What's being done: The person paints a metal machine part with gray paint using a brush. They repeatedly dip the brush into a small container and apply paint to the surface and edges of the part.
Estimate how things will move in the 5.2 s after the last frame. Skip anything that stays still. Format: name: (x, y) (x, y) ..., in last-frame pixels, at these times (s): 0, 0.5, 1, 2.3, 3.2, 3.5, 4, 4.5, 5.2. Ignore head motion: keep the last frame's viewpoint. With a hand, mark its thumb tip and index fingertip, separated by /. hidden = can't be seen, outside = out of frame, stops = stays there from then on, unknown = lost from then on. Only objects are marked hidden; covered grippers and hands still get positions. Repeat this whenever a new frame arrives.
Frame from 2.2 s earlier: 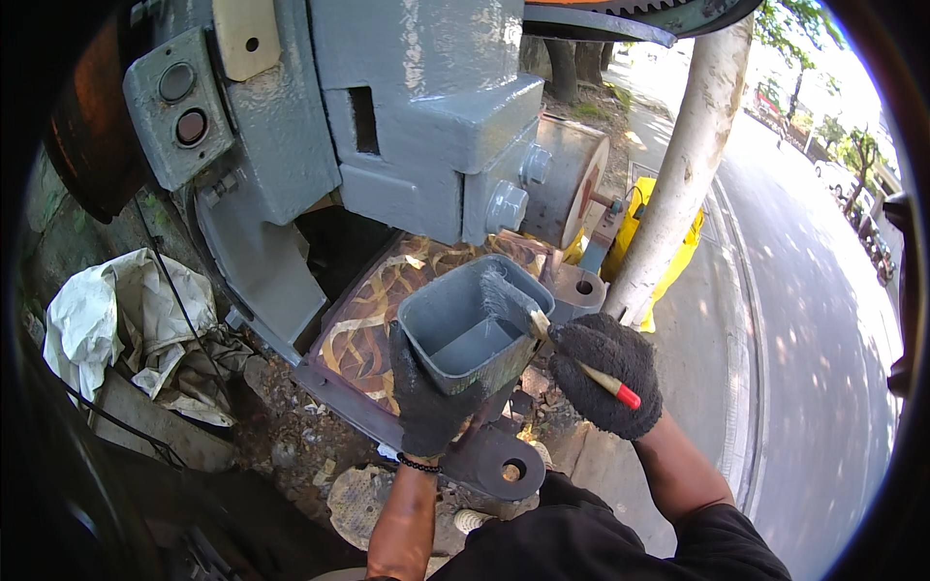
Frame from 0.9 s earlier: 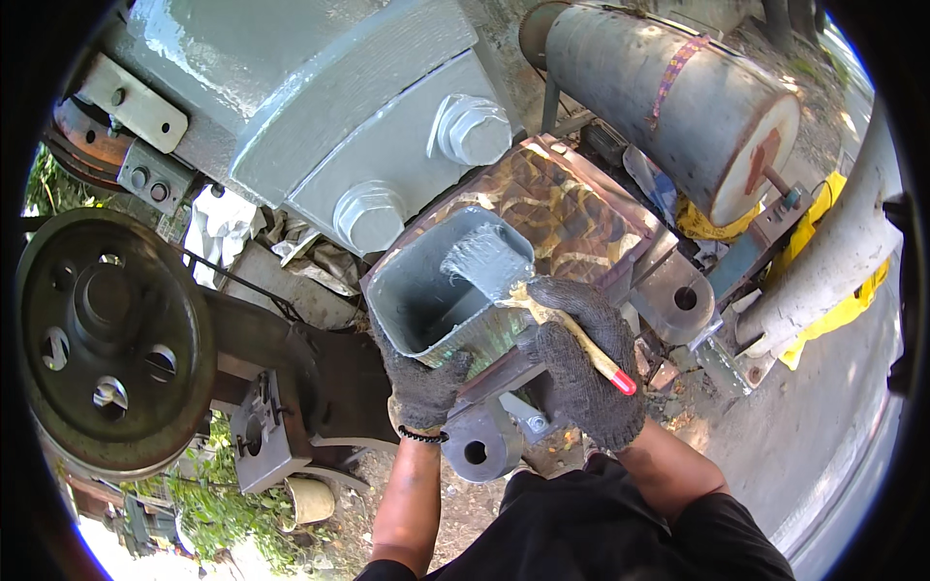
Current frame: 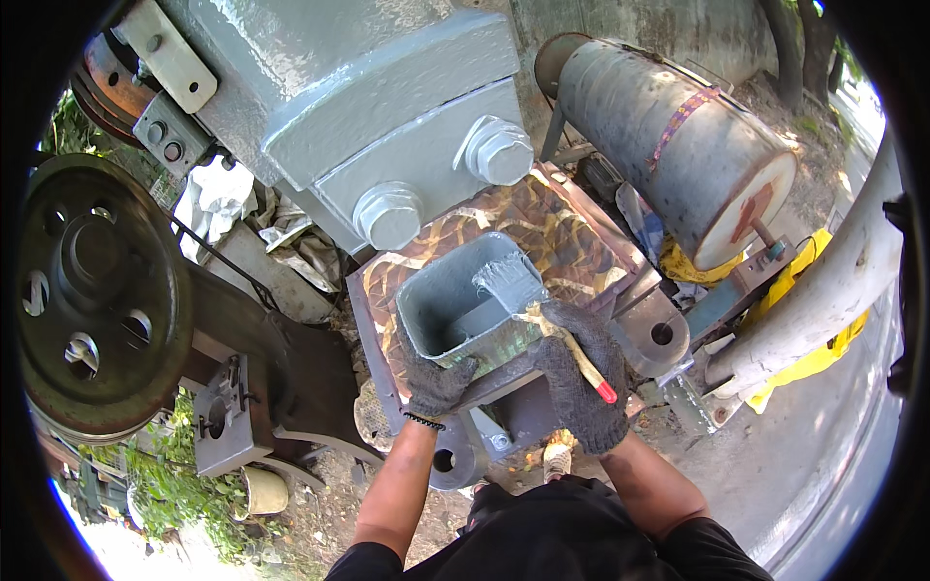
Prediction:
wooden paintbrush with red tip: (541, 320) (541, 320) (587, 308) (600, 311) (514, 350) (510, 323) (532, 362) (562, 396) (626, 308)
left hand: (477, 359)/(426, 310) (487, 360)/(446, 309) (472, 376)/(396, 314) (418, 410)/(358, 367) (401, 417)/(349, 375) (396, 417)/(349, 371) (429, 416)/(374, 367) (448, 408)/(396, 348) (475, 350)/(440, 313)
right hand: (545, 348)/(550, 316) (541, 348)/(548, 312) (583, 359)/(594, 306) (581, 364)/(588, 326) (514, 386)/(516, 353) (508, 368)/(503, 337) (533, 405)/(542, 369) (561, 428)/(563, 402) (627, 345)/(625, 315)

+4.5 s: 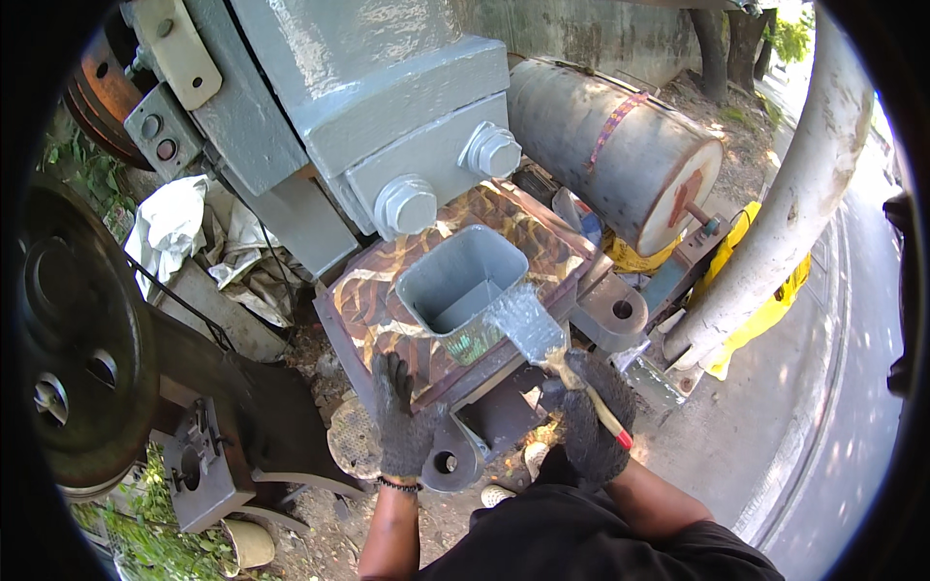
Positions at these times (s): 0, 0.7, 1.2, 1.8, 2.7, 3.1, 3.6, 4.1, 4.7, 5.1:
wooden paintbrush with red tip: (558, 363) (595, 281) (589, 280) (543, 252) (508, 259) (510, 253) (508, 246) (525, 247) (512, 243) (518, 252)
left hand: (446, 404)/(382, 357) (456, 349)/(417, 320) (458, 360)/(417, 332) (454, 401)/(374, 379) (422, 487)/(364, 469) (435, 457)/(377, 431) (455, 455)/(388, 448) (471, 440)/(400, 435) (477, 432)/(410, 424) (482, 439)/(416, 430)
right hand: (564, 390)/(558, 370) (603, 312)/(595, 288) (606, 303)/(592, 281) (556, 266)/(543, 245) (507, 263)/(505, 249) (508, 253)/(511, 244) (500, 252)/(500, 240) (526, 240)/(525, 237) (503, 251)/(509, 243) (520, 251)/(516, 234)

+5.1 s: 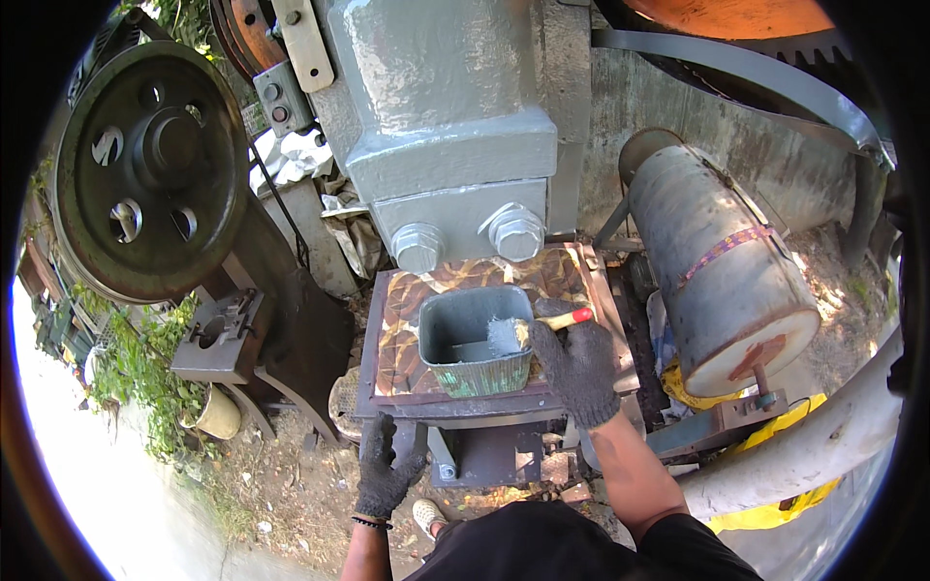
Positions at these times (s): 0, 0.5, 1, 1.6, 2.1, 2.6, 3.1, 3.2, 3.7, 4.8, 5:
small rectangular paint container: (475, 338) (475, 338) (475, 338) (475, 338) (475, 338) (475, 338) (482, 338) (487, 336) (495, 340) (518, 323) (518, 320)
wooden paintbrush with red tip: (530, 330) (537, 318) (511, 343) (487, 334) (492, 332) (497, 332) (565, 316) (579, 311) (642, 301) (640, 268) (624, 267)
left hand: (424, 458)/(384, 417) (447, 452)/(405, 405) (440, 462)/(402, 424) (402, 440)/(380, 394) (392, 425)/(382, 375) (398, 419)/(385, 376) (471, 402)/(451, 321) (483, 398)/(466, 317) (489, 402)/(453, 323) (506, 385)/(470, 301) (505, 380)/(469, 298)
right hand: (530, 330)/(541, 313) (537, 326)/(545, 305) (519, 361)/(518, 334) (492, 349)/(494, 328) (490, 335)/(503, 320) (497, 334)/(509, 322) (582, 311)/(594, 297) (598, 305)/(607, 291) (663, 301)/(666, 285) (647, 324)/(655, 289) (634, 326)/(640, 291)

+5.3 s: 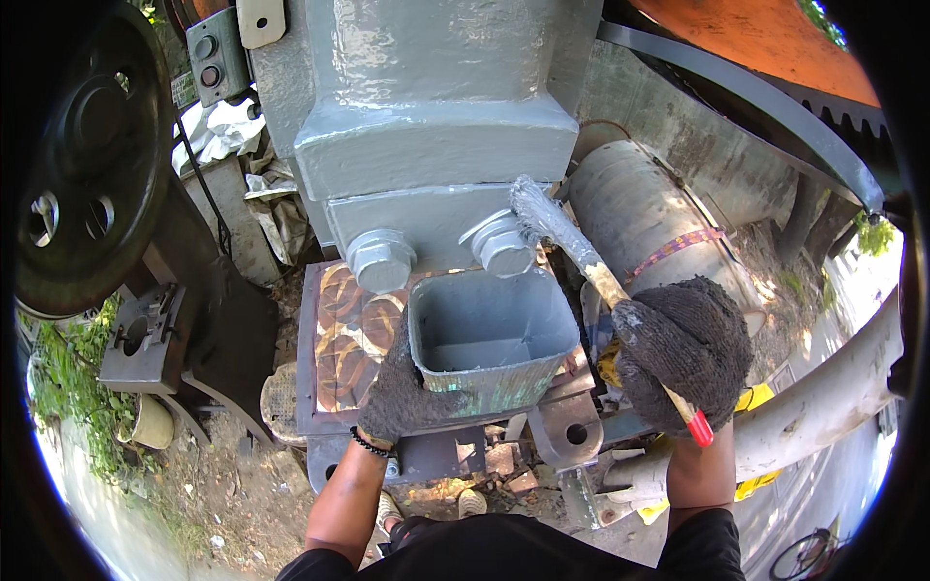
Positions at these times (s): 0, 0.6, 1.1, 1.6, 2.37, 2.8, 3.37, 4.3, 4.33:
small rectangular paint container: (490, 337) (478, 341) (480, 337) (467, 333) (445, 339) (447, 338) (445, 336) (436, 346) (436, 346)
wooden paintbrush with red tip: (607, 286) (585, 315) (589, 307) (617, 356) (627, 299) (615, 302) (608, 300) (596, 301) (595, 298)
left hand: (473, 398)/(423, 305) (464, 400)/(415, 312) (463, 397)/(411, 309) (453, 396)/(400, 304) (436, 397)/(381, 311) (436, 395)/(381, 312) (437, 395)/(386, 310) (432, 402)/(374, 331) (431, 402)/(374, 332)
right hand: (620, 360)/(617, 322) (582, 367)/(591, 348) (593, 373)/(572, 343) (624, 404)/(620, 380) (623, 374)/(636, 340) (611, 363)/(625, 334) (616, 362)/(624, 333) (611, 369)/(604, 326) (611, 367)/(601, 325)

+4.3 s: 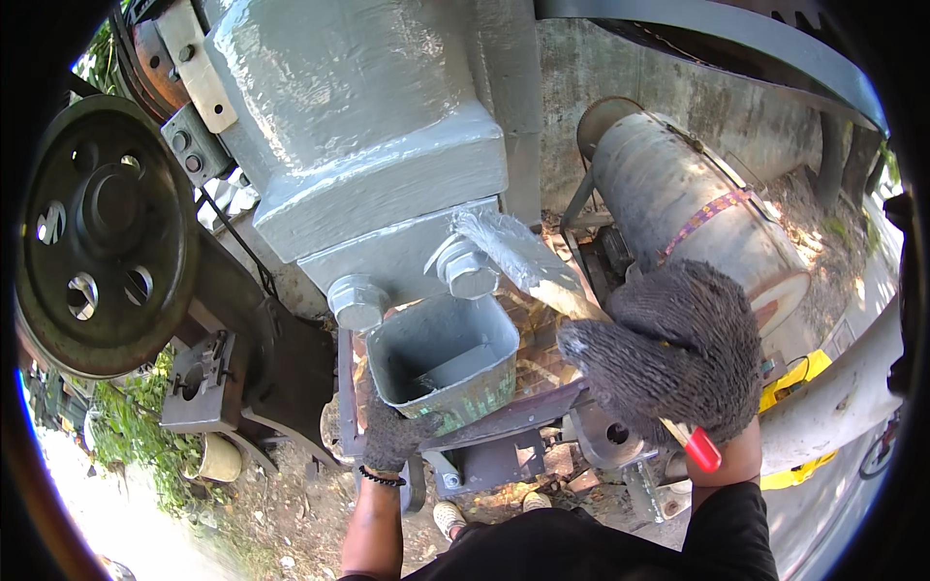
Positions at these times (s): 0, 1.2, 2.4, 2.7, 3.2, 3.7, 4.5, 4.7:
wooden paintbrush with red tip: (567, 301) (535, 346) (501, 372) (474, 381) (496, 384) (512, 366) (552, 387) (523, 368)
left hand: (451, 413)/(395, 351) (435, 410)/(411, 378) (452, 403)/(412, 345) (417, 399)/(404, 368) (433, 408)/(418, 367) (434, 415)/(415, 368) (452, 413)/(415, 347) (451, 420)/(401, 348)
right hand: (598, 372)/(570, 331) (524, 402)/(539, 359) (481, 434)/(502, 390) (467, 440)/(486, 394) (482, 434)/(496, 404) (495, 419)/(516, 390) (587, 413)/(578, 389) (551, 383)/(548, 359)

